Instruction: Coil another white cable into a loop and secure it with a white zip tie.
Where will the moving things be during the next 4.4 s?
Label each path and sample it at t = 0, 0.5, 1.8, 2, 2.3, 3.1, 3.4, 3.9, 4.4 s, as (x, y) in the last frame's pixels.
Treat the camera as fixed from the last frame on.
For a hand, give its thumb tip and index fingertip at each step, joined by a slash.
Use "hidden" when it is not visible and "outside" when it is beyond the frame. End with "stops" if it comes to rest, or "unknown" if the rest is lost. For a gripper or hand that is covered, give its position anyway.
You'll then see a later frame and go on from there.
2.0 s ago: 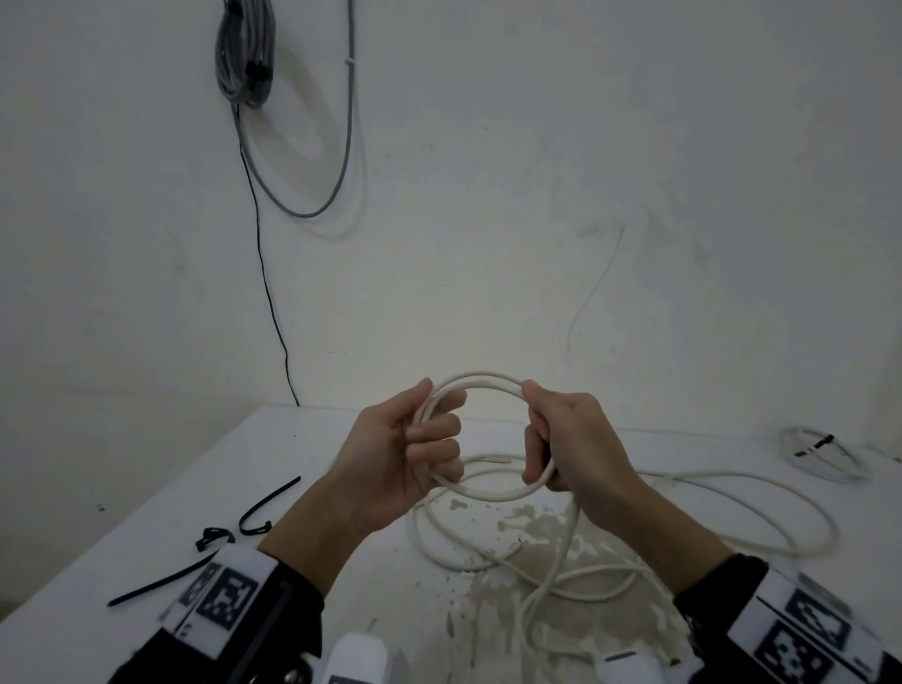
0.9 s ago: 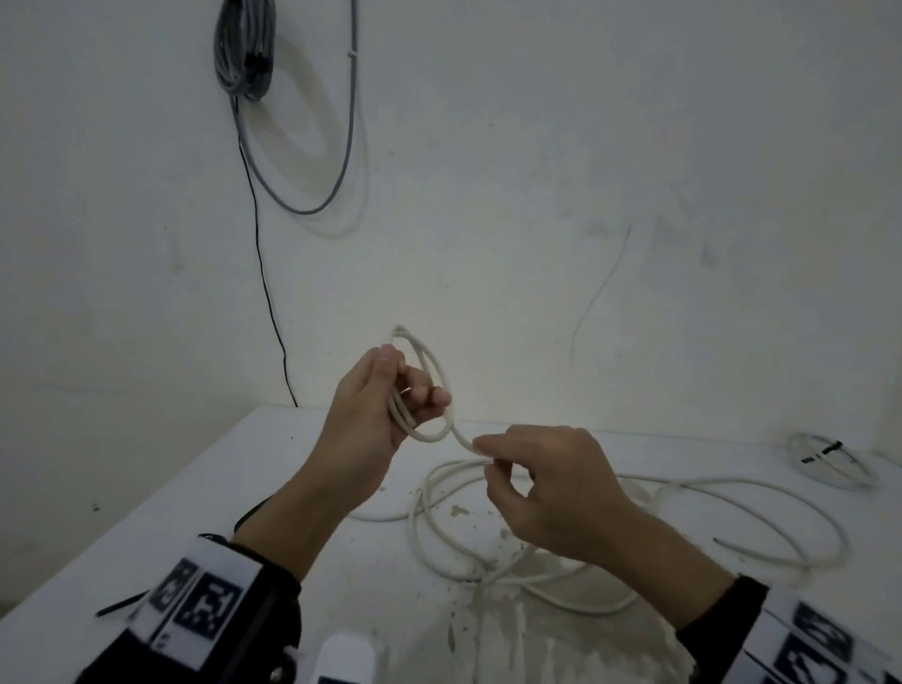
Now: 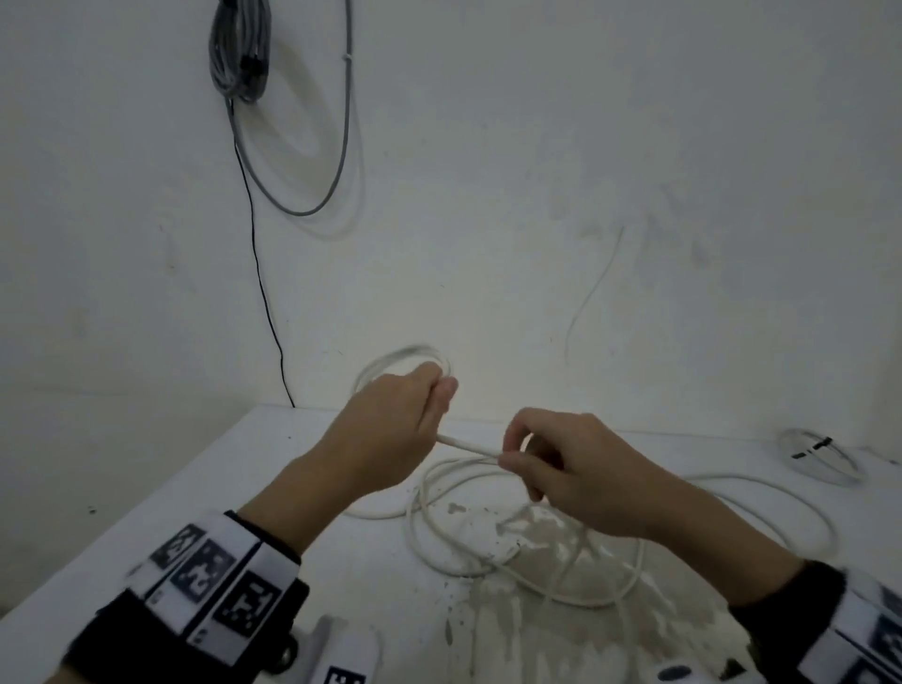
white cable: (406, 374) (449, 444) (319, 343) (345, 385) (416, 402) (442, 424) (449, 421) (414, 383) (401, 372)
left hand: (454, 374)/(440, 408) (422, 356)/(388, 395) (241, 283)/(257, 318) (315, 303)/(343, 342) (431, 384)/(429, 441) (401, 371)/(398, 402) (403, 357)/(383, 420) (345, 331)/(345, 389) (322, 320)/(340, 374)
right hand: (494, 451)/(505, 453) (549, 412)/(559, 418) (499, 449)/(499, 469) (469, 465)/(460, 468) (435, 421)/(452, 404) (482, 356)/(469, 394) (470, 358)/(473, 405) (472, 422)/(441, 423) (470, 477)/(449, 406)

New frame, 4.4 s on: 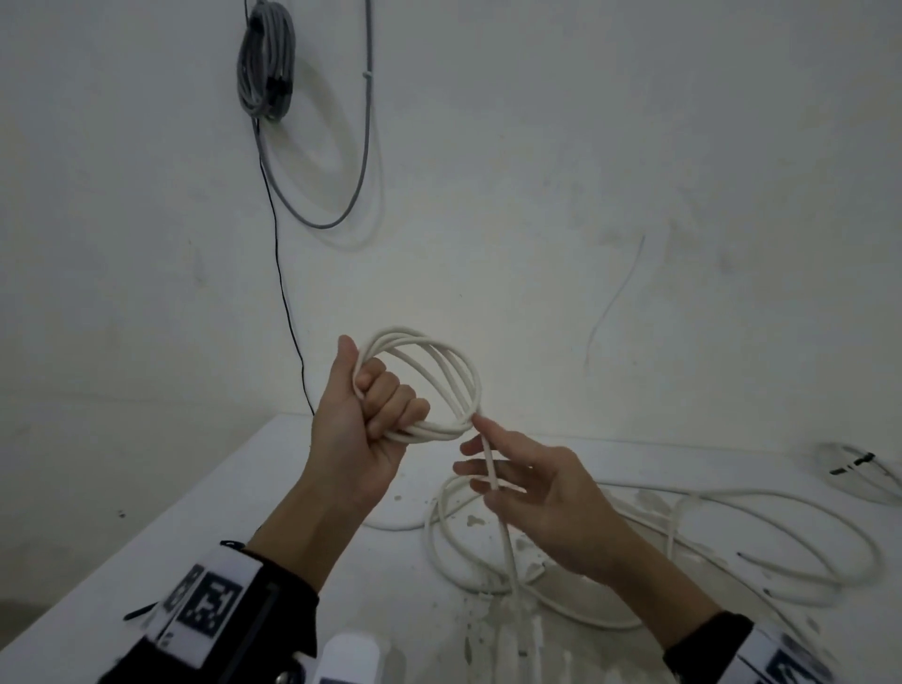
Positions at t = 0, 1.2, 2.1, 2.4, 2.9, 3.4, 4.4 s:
white cable: (420, 385) (454, 405) (479, 457) (479, 464) (491, 504) (488, 566) (425, 566)
left hand: (342, 334)/(359, 388) (415, 406)/(480, 422) (428, 396)/(419, 464) (433, 398)/(422, 458) (470, 406)/(427, 475) (491, 449)/(438, 506) (396, 485)/(420, 521)
right hand: (489, 493)/(468, 420) (449, 458)/(462, 457) (541, 363)/(498, 428) (514, 396)/(533, 454) (502, 408)/(516, 466) (493, 450)/(463, 457) (440, 493)/(446, 517)

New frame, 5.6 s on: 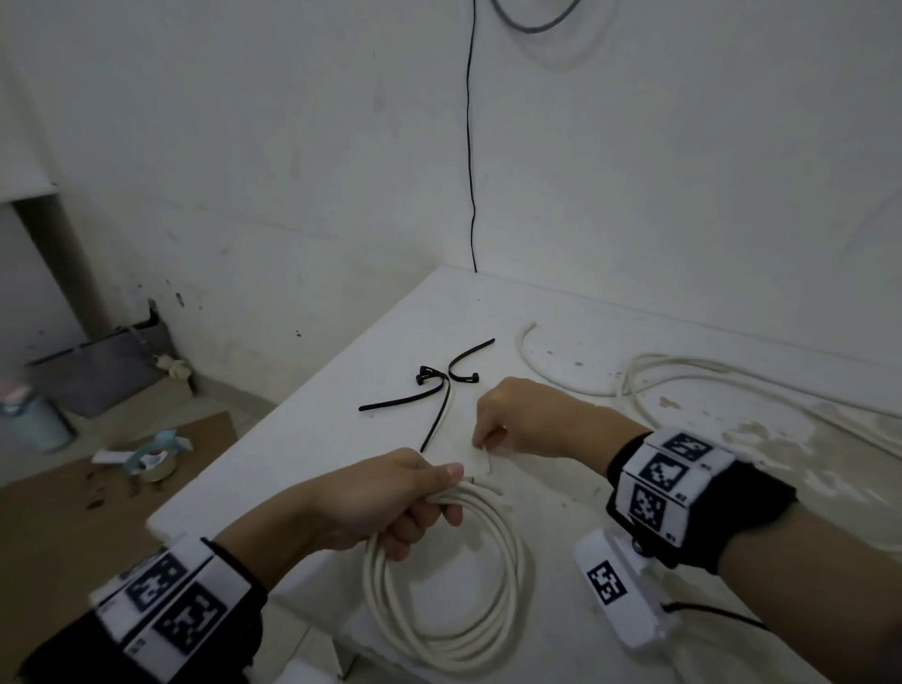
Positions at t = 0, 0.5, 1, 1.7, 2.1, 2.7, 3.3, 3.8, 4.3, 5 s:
white cable: (445, 575) (613, 493) (759, 497) (742, 518) (753, 527) (785, 467) (800, 420) (825, 421) (805, 424) (805, 425)
white zip tie: (488, 458) (624, 359) (820, 349) (813, 382) (828, 379) (795, 375) (875, 365) (894, 359) (885, 361) (886, 363)
left hand: (464, 461)/(454, 518) (622, 395)/(618, 450) (767, 382)/(756, 445) (787, 401)/(752, 446) (801, 406)/(766, 449) (757, 337)/(785, 411) (824, 329)/(791, 362) (876, 328)/(821, 363) (842, 325)/(804, 359) (845, 329)/(804, 363)
right hand: (490, 440)/(472, 446) (639, 349)/(638, 346) (852, 337)/(869, 341) (819, 361)/(832, 375) (825, 372)/(837, 379) (856, 385)/(807, 352) (874, 419)/(888, 347) outside/(887, 387) (865, 400)/(895, 397) (855, 403)/(894, 403)

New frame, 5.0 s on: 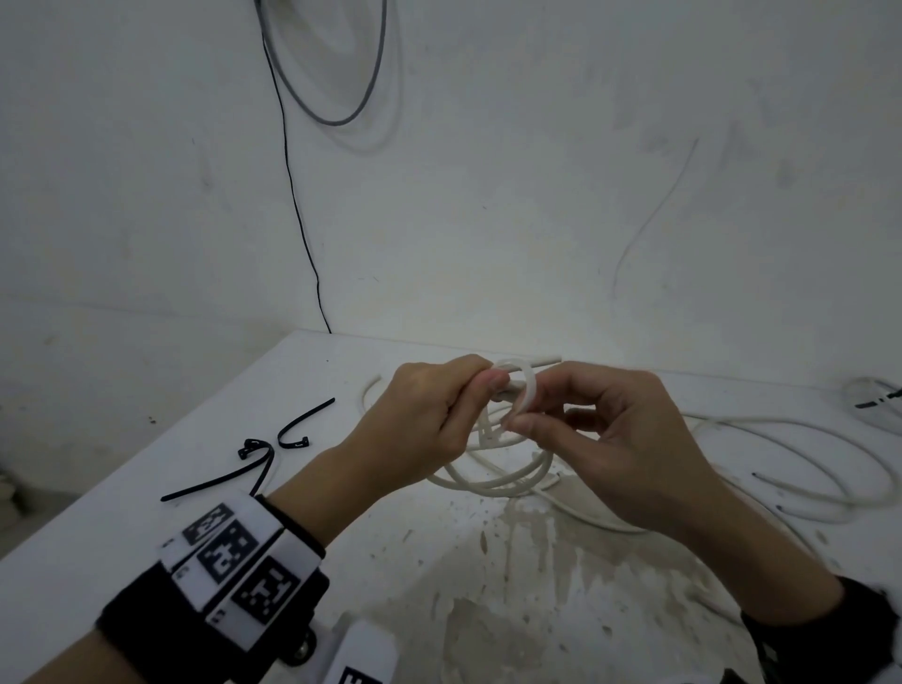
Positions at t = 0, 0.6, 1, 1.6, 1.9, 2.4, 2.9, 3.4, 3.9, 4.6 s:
white cable: (489, 444) (487, 446) (492, 452) (504, 453) (506, 451) (517, 471) (525, 479) (527, 479) (533, 479) (541, 483)
white zip tie: (523, 386) (518, 388) (509, 393) (509, 388) (494, 379) (501, 379) (514, 378) (519, 377) (520, 376) (530, 383)
left hand: (494, 363)/(493, 392) (492, 366)/(493, 393) (496, 361)/(495, 401) (495, 350)/(507, 406) (488, 339)/(505, 396) (505, 350)/(526, 402) (515, 357)/(518, 414) (514, 359)/(509, 416) (521, 361)/(522, 422) (522, 371)/(514, 419)
right hand: (507, 421)/(514, 419) (504, 421)/(508, 417) (501, 425)/(501, 415) (496, 435)/(500, 423) (498, 422)/(493, 403) (499, 423)/(488, 368) (506, 427)/(500, 385) (518, 402)/(496, 359) (519, 393)/(502, 346) (522, 394)/(517, 385)

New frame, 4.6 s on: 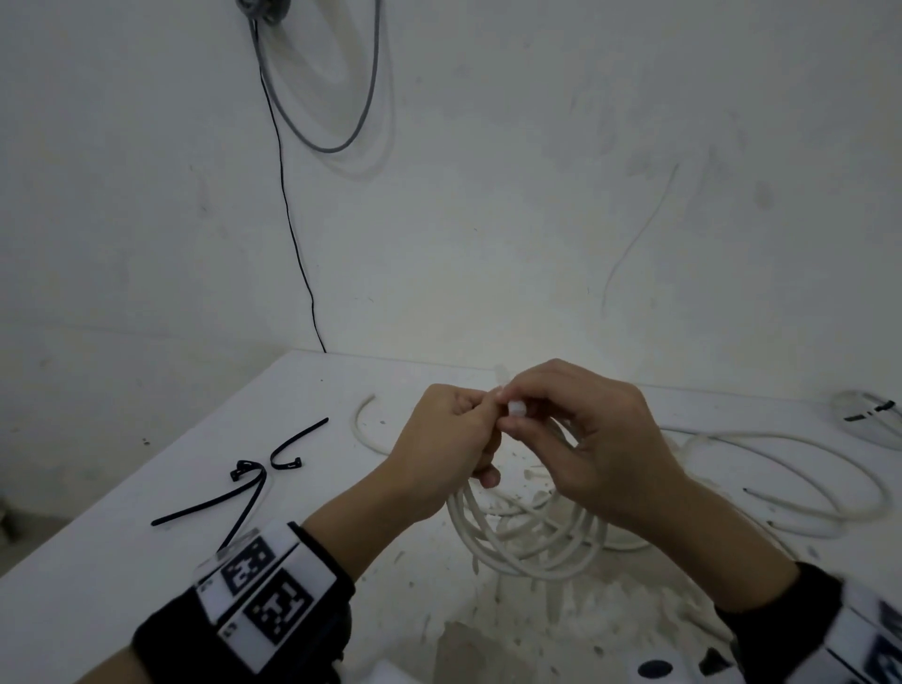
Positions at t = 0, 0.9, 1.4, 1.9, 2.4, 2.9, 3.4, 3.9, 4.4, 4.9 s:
white cable: (527, 502) (515, 496) (515, 491) (498, 418) (506, 418) (501, 433) (494, 464) (516, 470) (516, 469) (525, 493)
white zip tie: (514, 403) (509, 399) (507, 398) (491, 362) (507, 366) (510, 380) (531, 449) (529, 433) (527, 418) hidden
left hand: (508, 391)/(500, 439) (506, 383)/(508, 435) (499, 379)/(510, 440) (472, 340)/(484, 412) (480, 331)/(467, 398) (493, 361)/(473, 409) (505, 403)/(505, 422) (531, 395)/(529, 448) (505, 400)/(513, 432) (538, 402)/(519, 460)
right hand: (505, 414)/(502, 406) (498, 430)/(491, 347) (497, 436)/(486, 410) (507, 410)/(490, 414) (514, 406)/(518, 413) (526, 415)/(491, 427) (518, 418)/(498, 450) (535, 400)/(576, 456) (527, 443)/(516, 454) (526, 437)/(524, 465)

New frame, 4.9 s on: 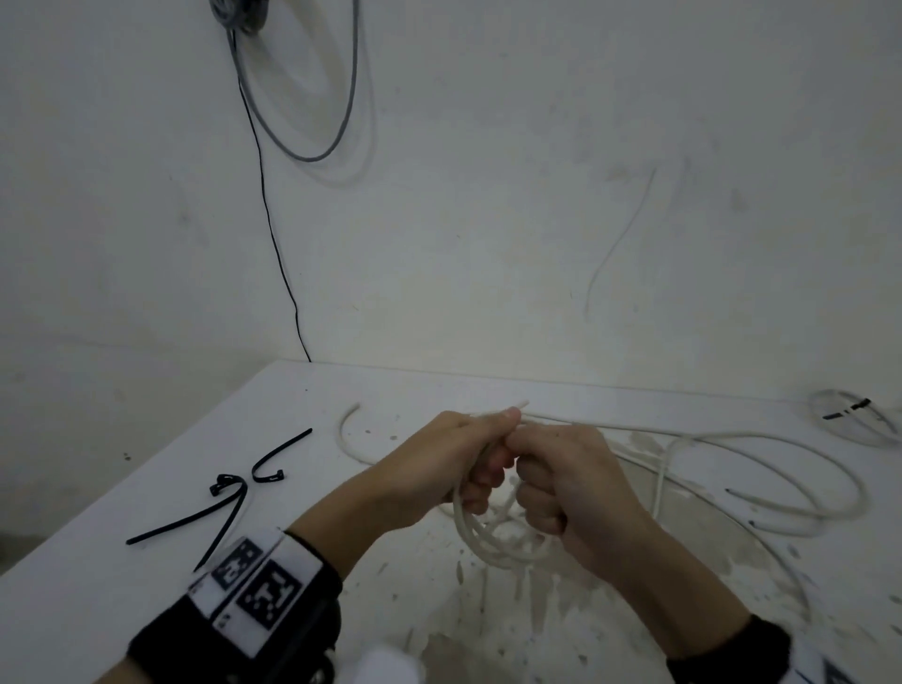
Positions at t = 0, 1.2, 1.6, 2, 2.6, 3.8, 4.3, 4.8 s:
white cable: (503, 501) (494, 450) (507, 463) (535, 484) (549, 509) (663, 415) hidden hidden
white zip tie: hidden (484, 417) (471, 410) (534, 549) (498, 513) (599, 411) hidden hidden
left hand: (515, 409)/(496, 468) (476, 394)/(458, 431) (478, 389)/(466, 419) (510, 460)/(497, 452) (529, 419)/(506, 475) (566, 343)/(625, 385) unknown
right hand: (505, 444)/(502, 473) (504, 389)/(533, 447) (565, 348)/(520, 432) (538, 385)/(580, 452) (541, 382)/(529, 421) (719, 437)/(706, 430) unknown

